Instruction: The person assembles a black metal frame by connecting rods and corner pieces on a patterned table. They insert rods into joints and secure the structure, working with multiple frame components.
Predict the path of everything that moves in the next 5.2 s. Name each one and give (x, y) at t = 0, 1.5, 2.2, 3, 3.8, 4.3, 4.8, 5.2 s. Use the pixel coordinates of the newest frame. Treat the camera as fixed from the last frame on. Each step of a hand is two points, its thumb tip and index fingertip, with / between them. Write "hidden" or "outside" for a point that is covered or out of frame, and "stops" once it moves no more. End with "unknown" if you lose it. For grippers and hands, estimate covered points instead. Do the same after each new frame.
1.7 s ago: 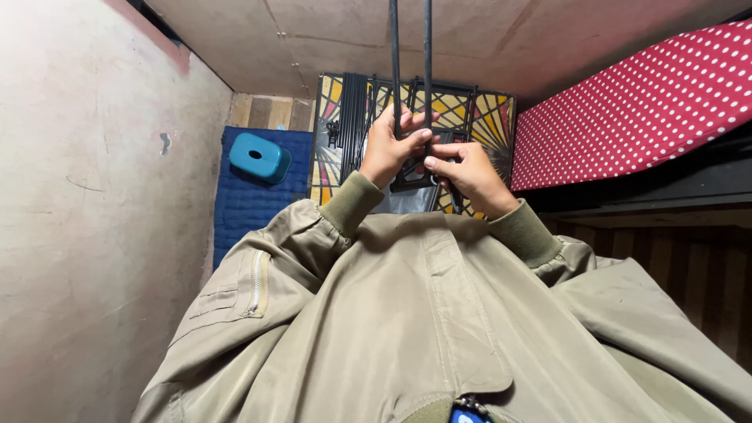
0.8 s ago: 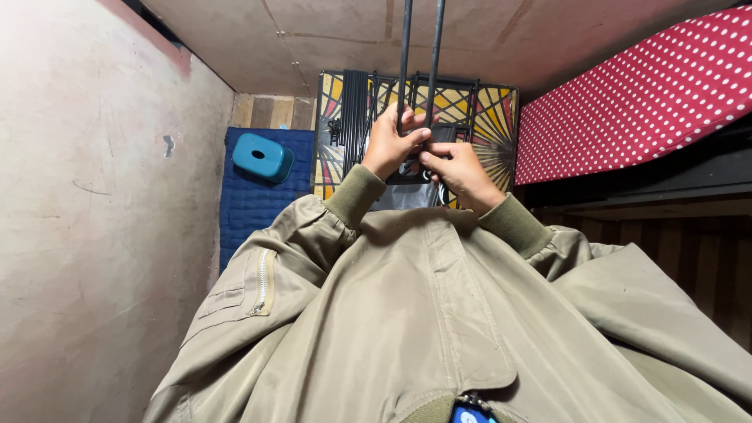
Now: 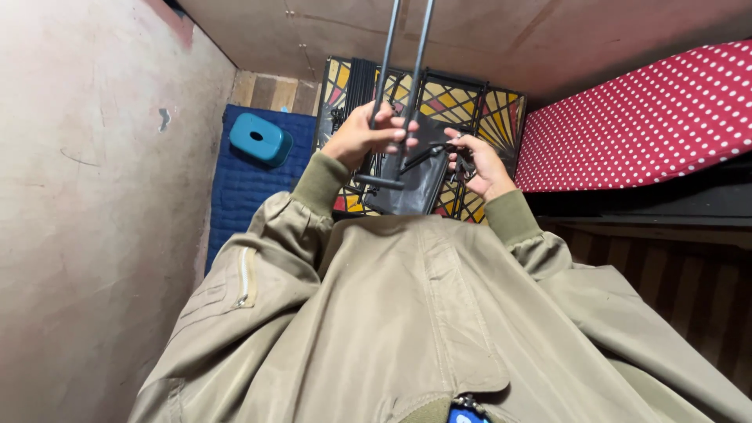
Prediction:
narrow black two-rod frame: (399, 82) (369, 132) (369, 135) (369, 135) hidden hidden hidden hidden
short black rod: (425, 156) (419, 155) hidden hidden hidden hidden (426, 118) hidden
dark grey fabric sheets: (414, 170) (414, 170) (418, 169) (394, 135) (372, 119) (367, 122) stops
black ladder-shaped side frame: (452, 118) (452, 118) (452, 118) (452, 118) (452, 118) (443, 133) (449, 113) (459, 100)
black ladder-shaped side frame: hidden (430, 123) (430, 123) (430, 123) (430, 123) (442, 130) (452, 109) (466, 100)
left hand: (396, 132)/(380, 120) (365, 176)/(350, 157) (381, 181)/(377, 157) (380, 159)/(376, 152) (375, 181)/(364, 166) (387, 174)/(378, 160) (421, 96)/(414, 79) (429, 114)/(433, 106)
right hand: (455, 139)/(444, 130) (416, 167)/(424, 169) (430, 184)/(456, 184) (393, 146)/(402, 140) (428, 168)/(425, 180) (437, 183)/(436, 192) (441, 177)/(446, 177) (446, 155)/(459, 150)

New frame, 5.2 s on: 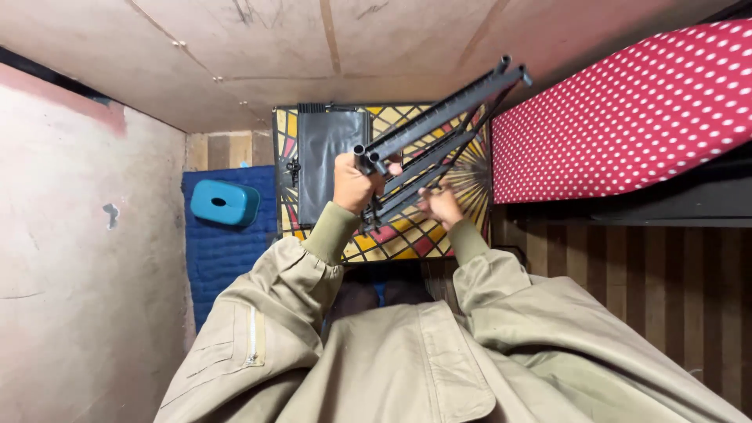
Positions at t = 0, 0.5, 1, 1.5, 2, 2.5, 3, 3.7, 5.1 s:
black ladder-shaped side frame: (425, 153) (460, 212) (375, 216) (390, 220) (421, 249) (439, 254) (426, 231) (427, 235) (436, 215)
black ladder-shaped side frame: (435, 161) (473, 218) (462, 305) (503, 354) (532, 293) (524, 277) (516, 265) (526, 236) (505, 260)
left hand: (393, 169)/(395, 159) (396, 184)/(391, 182) (399, 189)/(400, 147) (391, 162)/(397, 170) (405, 229)/(414, 205) (406, 230)/(421, 203) (378, 192)/(405, 171) (410, 214)/(418, 184) (396, 199)/(409, 182)
right hand: (423, 188)/(436, 179) (556, 107)/(561, 78) (554, 191)/(528, 188) (554, 235)/(544, 249) (563, 222)/(541, 212) (524, 214)/(511, 195) (520, 200)/(511, 191) (551, 201)/(539, 192) (443, 202)/(447, 200)

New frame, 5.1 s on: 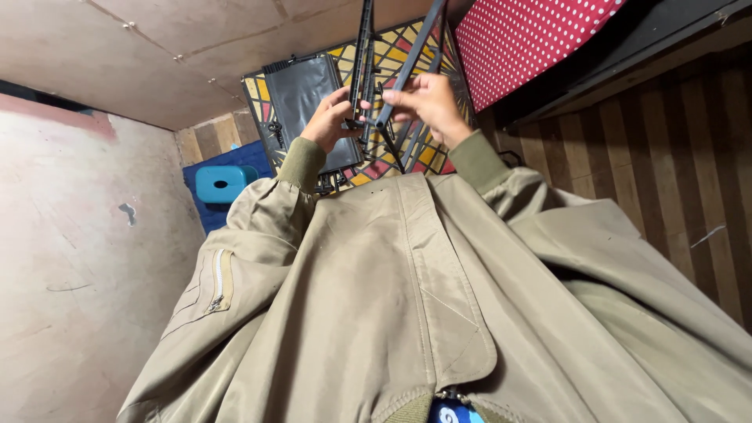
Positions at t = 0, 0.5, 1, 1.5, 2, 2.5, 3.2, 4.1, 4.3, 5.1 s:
black ladder-shaped side frame: (364, 85) (383, 66) (373, 34) (361, 7) outside (375, 33) (339, 71) (337, 79) (328, 60) (330, 51)
black ladder-shaped side frame: (417, 94) (418, 96) (394, 92) (392, 59) (385, 47) (391, 94) (425, 98) (427, 24) (407, 11) outside
left hand: (352, 107)/(363, 89) (358, 78)/(368, 71) (331, 32)/(343, 22) (289, 1)/outside (258, 17)/(281, 3) (343, 62)/(352, 54) (317, 68)/(318, 35) (301, 79)/(301, 62) (294, 76)/(291, 62) (290, 68)/(288, 54)
right hand: (390, 93)/(397, 93) (392, 26)/(398, 37) (388, 37)/(386, 21) (379, 77)/(387, 71) (387, 94)/(385, 78) outside/(401, 0) (443, 58)/(443, 57) outside outside outside

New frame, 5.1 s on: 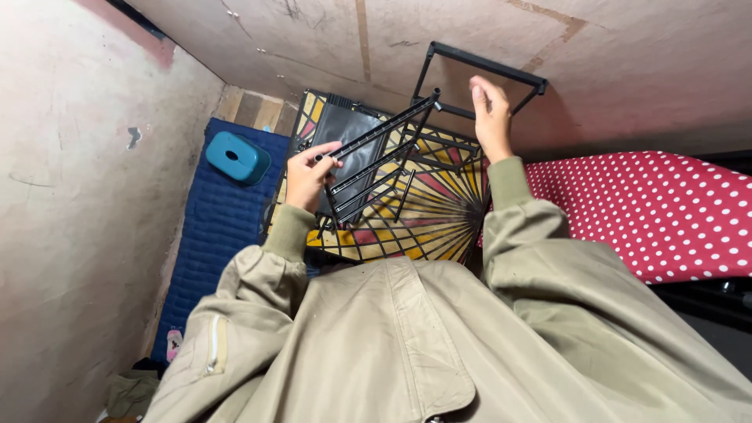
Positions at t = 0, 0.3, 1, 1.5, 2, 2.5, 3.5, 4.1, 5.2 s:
black ladder-shaped side frame: (376, 165) (391, 183) (386, 198) (442, 206) (471, 226) (458, 216) (490, 254) (501, 227) (485, 232)
black ladder-shaped side frame: (464, 112) (464, 112) (464, 112) (464, 112) (464, 112) (464, 112) (464, 112) (464, 112) (452, 164)
left hand: (333, 160)/(338, 145) (326, 140)/(333, 128) (274, 110)/(291, 106) (306, 146)/(289, 157) (429, 215)/(433, 179) (392, 183)/(403, 176) (352, 168)/(357, 160) (439, 72)/(436, 56) (429, 152)/(415, 151)
right hand: (475, 88)/(475, 76) (472, 127)/(473, 108) (474, 210)/(507, 166) (482, 225)/(479, 215) (450, 209)/(445, 197) (560, 229)/(631, 222) (610, 252)/(616, 240) (532, 237)/(531, 227) (510, 241)/(506, 236)

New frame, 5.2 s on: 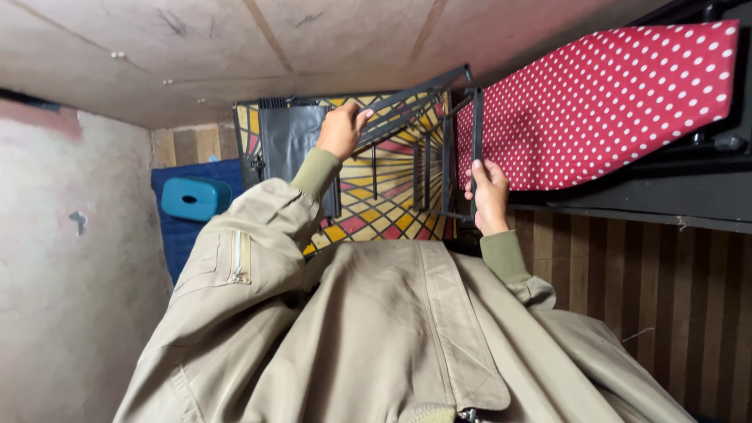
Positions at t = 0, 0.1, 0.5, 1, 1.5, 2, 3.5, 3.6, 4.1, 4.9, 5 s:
black ladder-shaped side frame: (452, 165) (452, 164) (445, 161) (450, 165) (455, 164) (457, 160) (395, 79) (403, 77) (416, 66) stops
black ladder-shaped side frame: (399, 118) (384, 127) (351, 166) (350, 173) (364, 164) (363, 162) (378, 184) (382, 188) (398, 165) (411, 91) (411, 80)
left hand: (372, 110)/(359, 116) (360, 131)/(353, 136) (339, 197)/(340, 199) (350, 204)/(354, 204) (369, 197)/(370, 201) (370, 189)/(373, 198) (333, 187)/(342, 172) (335, 188)/(344, 173) (351, 153)/(362, 140) (354, 82)/(337, 59) (352, 86)/(335, 63)
right hand: (477, 162)/(473, 160) (474, 167)/(468, 164) (465, 179)/(460, 168) (470, 189)/(471, 166) (483, 184)/(483, 160) (480, 181)/(482, 155) (413, 30)/(400, 11) (410, 38)/outside (443, 149)/(440, 125) (451, 83)/(478, 41) (450, 84)/(480, 34)

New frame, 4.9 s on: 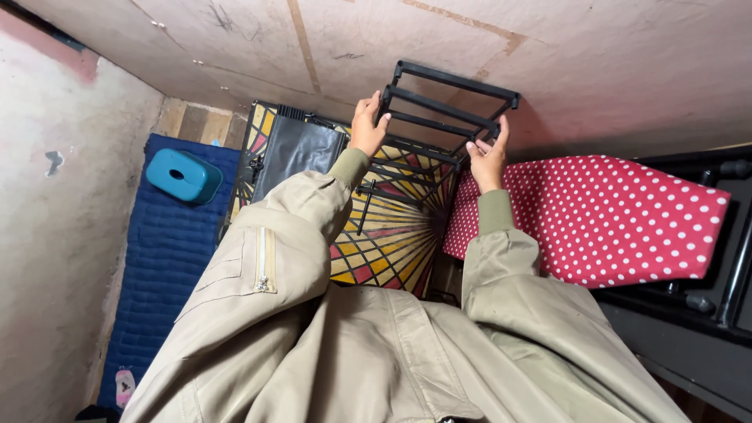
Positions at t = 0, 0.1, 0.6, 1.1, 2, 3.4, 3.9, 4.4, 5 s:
dark grey fabric sheets: (301, 159) (301, 159) (301, 159) (301, 159) (307, 158) (331, 157) stops
black ladder-shaped side frame: (430, 136) (434, 127) (409, 146) stops
narrow black two-rod frame: hidden hidden hidden hidden hidden (307, 169) (301, 162) (290, 159) (300, 160)
left hand: (389, 114)/(381, 89) (386, 117)/(378, 91) (347, 177)/(342, 172) (334, 186)/(350, 176) (273, 192)/(257, 185) (276, 207)/(277, 193) (306, 211)/(305, 200) (270, 202)/(261, 191) (272, 206)/(263, 194)
right hand: (472, 145)/(505, 119) (470, 145)/(510, 113) (439, 196)/(443, 172) (351, 176)/(335, 178) (325, 188)/(338, 185) (290, 196)/(297, 206) (320, 200)/(327, 201) (280, 185)/(284, 185) (285, 192)/(291, 196)

